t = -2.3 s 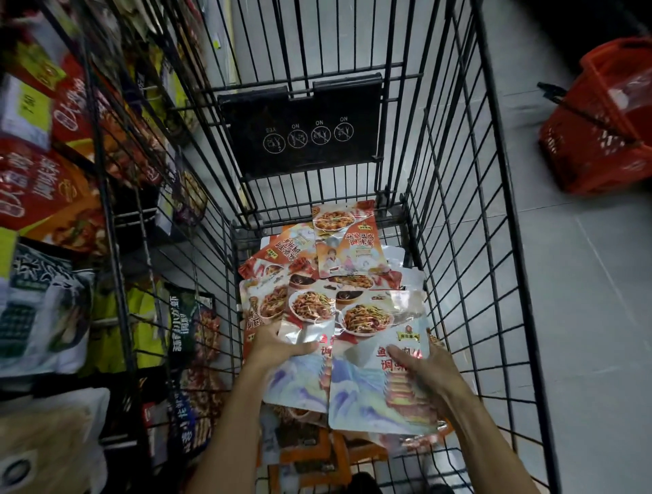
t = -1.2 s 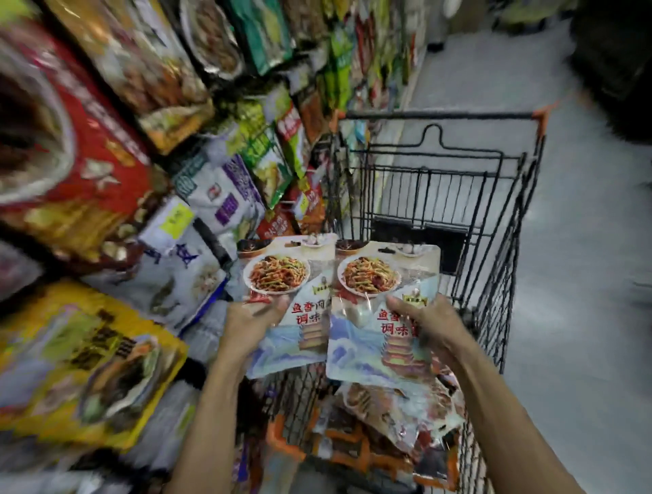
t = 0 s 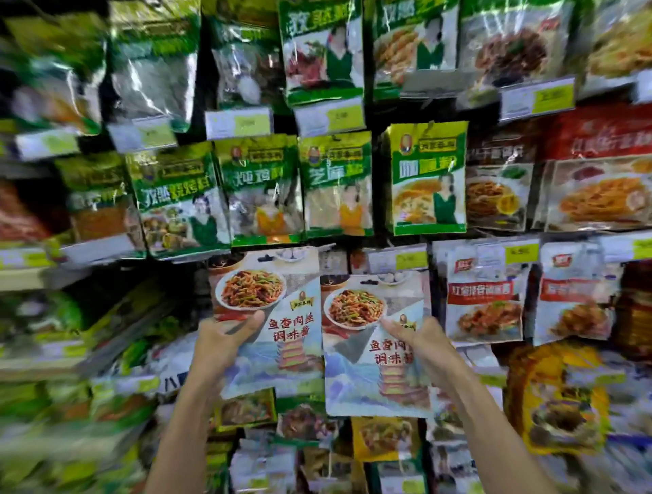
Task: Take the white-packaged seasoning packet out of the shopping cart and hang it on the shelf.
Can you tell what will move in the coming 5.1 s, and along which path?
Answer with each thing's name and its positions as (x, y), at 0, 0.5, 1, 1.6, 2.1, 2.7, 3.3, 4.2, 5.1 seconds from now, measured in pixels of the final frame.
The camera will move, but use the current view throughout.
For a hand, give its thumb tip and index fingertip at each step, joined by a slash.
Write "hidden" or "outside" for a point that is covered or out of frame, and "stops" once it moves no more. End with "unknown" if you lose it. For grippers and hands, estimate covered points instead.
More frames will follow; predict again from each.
white and blue seasoning packet: (267, 321) (206, 324) (205, 330) (207, 337) (216, 333) (212, 335) (216, 331) (304, 323) (317, 308)
white and blue seasoning packet: (375, 344) (310, 343) (312, 321) (313, 334) (312, 315) (313, 312) (321, 315) hidden hidden
left hand: (264, 313)/(249, 337) (200, 318)/(187, 338) (199, 325)/(189, 352) (205, 333)/(205, 344) (209, 329)/(207, 348) (206, 331)/(206, 342) (211, 327)/(212, 341) (293, 307)/(292, 319) (301, 285)/(292, 305)
right hand: (379, 321)/(380, 320) (312, 319)/(315, 321) (316, 297)/(320, 300) (314, 316)/(318, 316) (311, 292)/(331, 296) (318, 271)/(349, 288) (327, 273)/(349, 294) (390, 262)/(393, 245) (383, 265)/(398, 240)

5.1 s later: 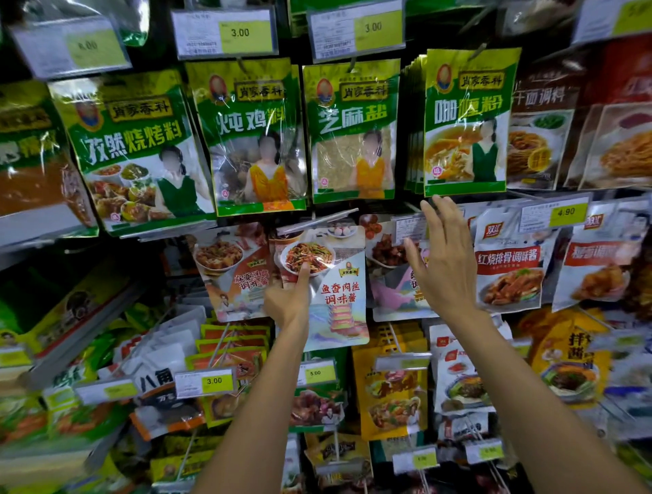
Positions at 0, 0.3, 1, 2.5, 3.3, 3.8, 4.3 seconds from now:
white and blue seasoning packet: (324, 287) (324, 282) (321, 272) stops
left hand: (305, 261)/(294, 285) (306, 260)/(287, 275) (437, 368)/(427, 347) outside outside outside outside
right hand: (410, 234)/(428, 203) (418, 239)/(434, 203) (560, 395)/(563, 368) outside outside outside outside

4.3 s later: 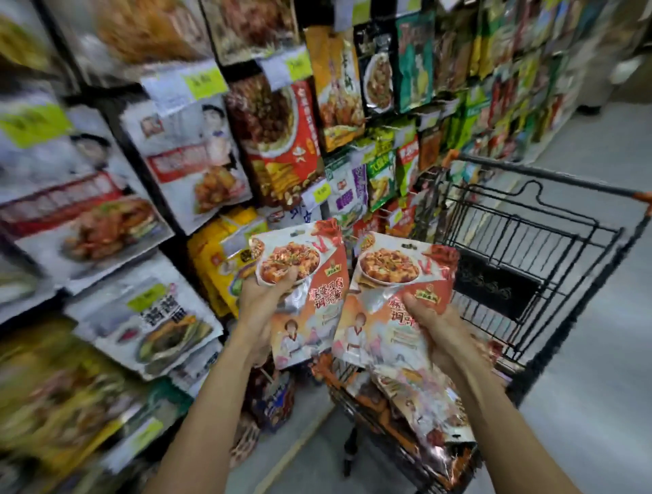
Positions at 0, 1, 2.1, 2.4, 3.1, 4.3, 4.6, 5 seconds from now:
orange mapo tofu seasoning packet: (303, 292) hidden outside outside hidden hidden hidden hidden
orange mapo tofu seasoning packet: (395, 304) outside outside outside hidden outside outside hidden
right hand: (401, 300)/(401, 294) outside outside outside unknown

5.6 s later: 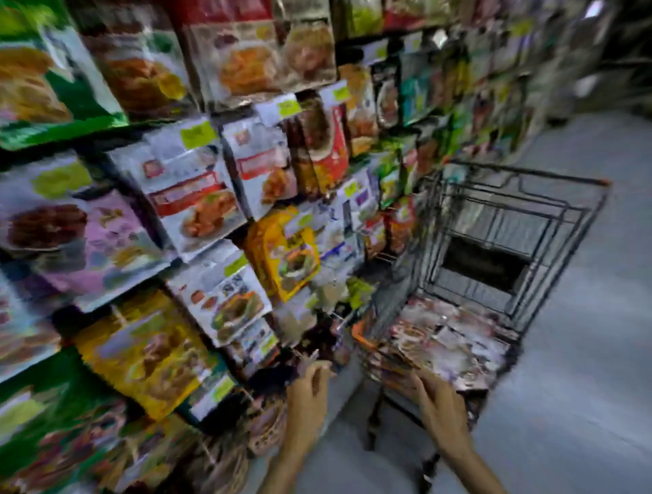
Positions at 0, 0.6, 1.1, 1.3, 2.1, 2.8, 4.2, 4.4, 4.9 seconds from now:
orange mapo tofu seasoning packet: hidden (418, 316) (418, 316) (418, 316) (419, 319) (434, 323) (417, 250) (399, 236) (245, 236)
orange mapo tofu seasoning packet: hidden (436, 362) (436, 362) (432, 360) (440, 364) (449, 372) (476, 271) (470, 250) (368, 209)
left hand: (325, 370)/(333, 372) (415, 313)/(417, 319) (412, 310)/(410, 315) (412, 319)/(410, 315) (427, 324)/(443, 327) (438, 318)/(434, 310) (414, 253)/(412, 252) (395, 242)/(394, 244) (244, 247)/(239, 240)
right hand: (411, 381)/(403, 384) (467, 338)/(460, 339) (449, 349)/(456, 350) (440, 358)/(453, 354) (442, 356)/(463, 354) (452, 368)/(474, 383) (472, 280)/(478, 286) (469, 260)/(473, 267) (364, 222)/(361, 218)

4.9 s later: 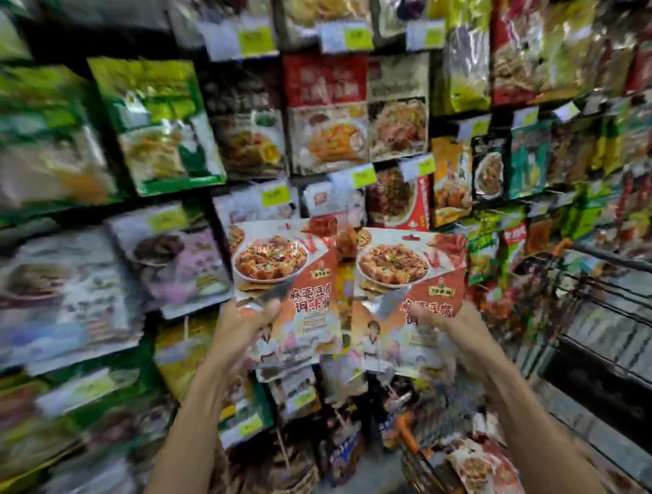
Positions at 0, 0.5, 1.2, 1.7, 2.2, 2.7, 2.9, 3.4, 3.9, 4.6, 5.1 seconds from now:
orange mapo tofu seasoning packet: (287, 295) outside outside outside outside outside outside outside outside (14, 332) outside
orange mapo tofu seasoning packet: (405, 304) outside outside outside outside outside hidden hidden hidden hidden hidden
left hand: (284, 305)/(282, 298) outside outside outside outside outside outside outside outside outside outside
right hand: (410, 311)/(412, 304) (69, 356)/(104, 339) outside outside outside outside outside outside outside outside outside

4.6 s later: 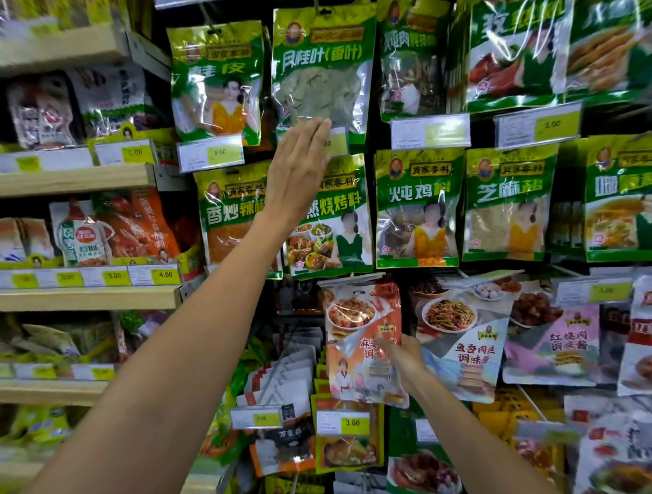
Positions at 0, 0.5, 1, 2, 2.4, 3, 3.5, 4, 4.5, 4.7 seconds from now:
orange mapo tofu seasoning packet: (365, 343) (348, 334) (348, 334) hidden hidden hidden hidden hidden hidden hidden
left hand: (325, 153)/(320, 120) (349, 193)/(345, 171) outside outside outside outside outside outside outside outside
right hand: (376, 335)/(377, 337) (418, 343)/(415, 334) outside outside outside unknown

